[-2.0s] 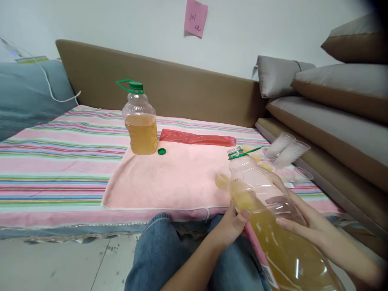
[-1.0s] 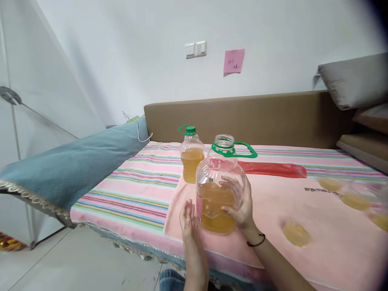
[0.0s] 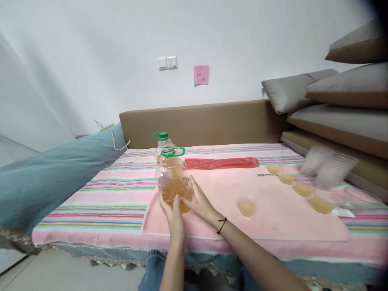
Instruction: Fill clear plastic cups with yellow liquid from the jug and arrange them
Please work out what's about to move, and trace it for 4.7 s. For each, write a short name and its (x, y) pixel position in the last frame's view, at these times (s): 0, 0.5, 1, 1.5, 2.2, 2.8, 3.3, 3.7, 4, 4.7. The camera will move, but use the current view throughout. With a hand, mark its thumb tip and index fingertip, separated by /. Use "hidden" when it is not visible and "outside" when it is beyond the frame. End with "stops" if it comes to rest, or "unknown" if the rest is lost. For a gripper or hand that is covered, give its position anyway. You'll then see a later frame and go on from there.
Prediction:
uncapped plastic jug with green handle: (174, 183) (172, 180) (169, 179) stops
clear plastic cup: (246, 205) (246, 205) (250, 203) (251, 202) (259, 201) (273, 196) (265, 173) (262, 163) stops
left hand: (176, 195)/(163, 191) (191, 189)/(156, 183) unknown
right hand: (181, 200)/(190, 175) (279, 190)/(277, 182) (249, 212)/(254, 191) (246, 208)/(252, 193) (255, 202)/(261, 190) (270, 199)/(280, 187) (287, 196)/(283, 193) (283, 196)/(282, 191) (282, 196)/(279, 190) (275, 196)/(272, 189)

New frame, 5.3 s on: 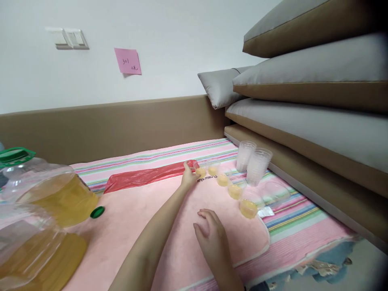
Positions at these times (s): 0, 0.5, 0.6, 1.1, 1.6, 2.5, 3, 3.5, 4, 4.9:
clear plastic cup: (273, 193) (273, 193) (273, 193) (273, 193) (273, 193) (273, 193) (273, 193) (276, 196) (255, 199) (184, 240)
left hand: (199, 169)/(194, 163) (198, 170)/(195, 166) (197, 171)/(194, 166) (174, 252)/(179, 230) outside outside outside outside outside outside/(110, 277)
right hand: (201, 225)/(197, 215) (201, 225)/(198, 214) (201, 224)/(198, 213) (203, 225)/(198, 219) (199, 285)/(194, 270) (203, 272)/(203, 282) (228, 273)/(215, 257) (266, 197)/(294, 183) (235, 216)/(267, 181) (168, 270)/(184, 216)

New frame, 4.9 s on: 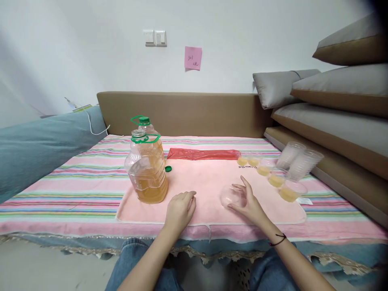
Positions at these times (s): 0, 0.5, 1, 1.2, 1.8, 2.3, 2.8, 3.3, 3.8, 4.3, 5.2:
left hand: (193, 199)/(196, 195) (186, 197)/(189, 192) (189, 199)/(192, 193) (207, 206)/(208, 193) (217, 204)/(222, 188) (220, 210)/(227, 191) (219, 209)/(228, 191) (219, 208)/(229, 190) (220, 208)/(228, 190) (225, 202)/(219, 188) (228, 211)/(214, 183)
right hand: (229, 203)/(241, 177) (227, 202)/(239, 180) (226, 202)/(236, 181) (225, 202)/(235, 180) (248, 206)/(229, 192) (246, 205)/(224, 193) (243, 204)/(224, 193) (243, 206)/(224, 193) (244, 205)/(225, 191) (250, 195)/(242, 199) (247, 209)/(247, 216)

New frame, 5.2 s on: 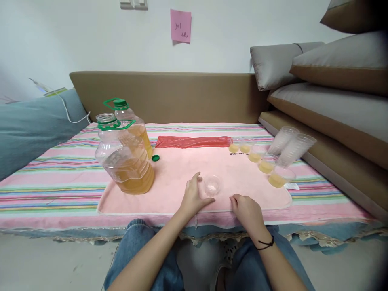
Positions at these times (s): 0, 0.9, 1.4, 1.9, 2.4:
uncapped plastic jug with green handle: (124, 158) (125, 167) (133, 167) (135, 167) (140, 162)
clear plastic cup: (212, 186) hidden hidden (192, 188) (192, 188)
left hand: (213, 201)/(201, 173) (121, 178)/(93, 172) (97, 174)/(104, 167) (96, 168)/(120, 163) (93, 169)/(120, 159)
right hand: (233, 197)/(233, 203) (155, 178)/(161, 182) (117, 144)/(117, 135) (125, 186)/(148, 154) (126, 180)/(145, 153)

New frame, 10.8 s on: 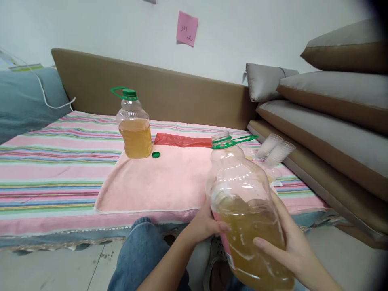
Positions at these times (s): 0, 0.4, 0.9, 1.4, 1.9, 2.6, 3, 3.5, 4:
uncapped plastic jug with green handle: (246, 212) (190, 179) (144, 155) (133, 156) (129, 152) stops
clear plastic cup: (214, 184) (214, 184) (214, 184) (214, 184) (214, 184) (214, 184) (219, 177) (237, 161) (237, 150)
left hand: (236, 231)/(235, 196) (178, 206)/(178, 163) (133, 170)/(117, 140) (119, 165)/(111, 144) (110, 160)/(96, 144) (213, 192)/(206, 167) (223, 180)/(213, 162) (243, 163)/(232, 148) (242, 153)/(234, 139)
right hand: (252, 230)/(265, 186) (197, 214)/(214, 164) (145, 177)/(157, 146) (131, 176)/(151, 147) (140, 174)/(165, 140) (235, 175)/(228, 178) (240, 169)/(234, 172) (250, 162)/(245, 159) (246, 165)/(242, 164)

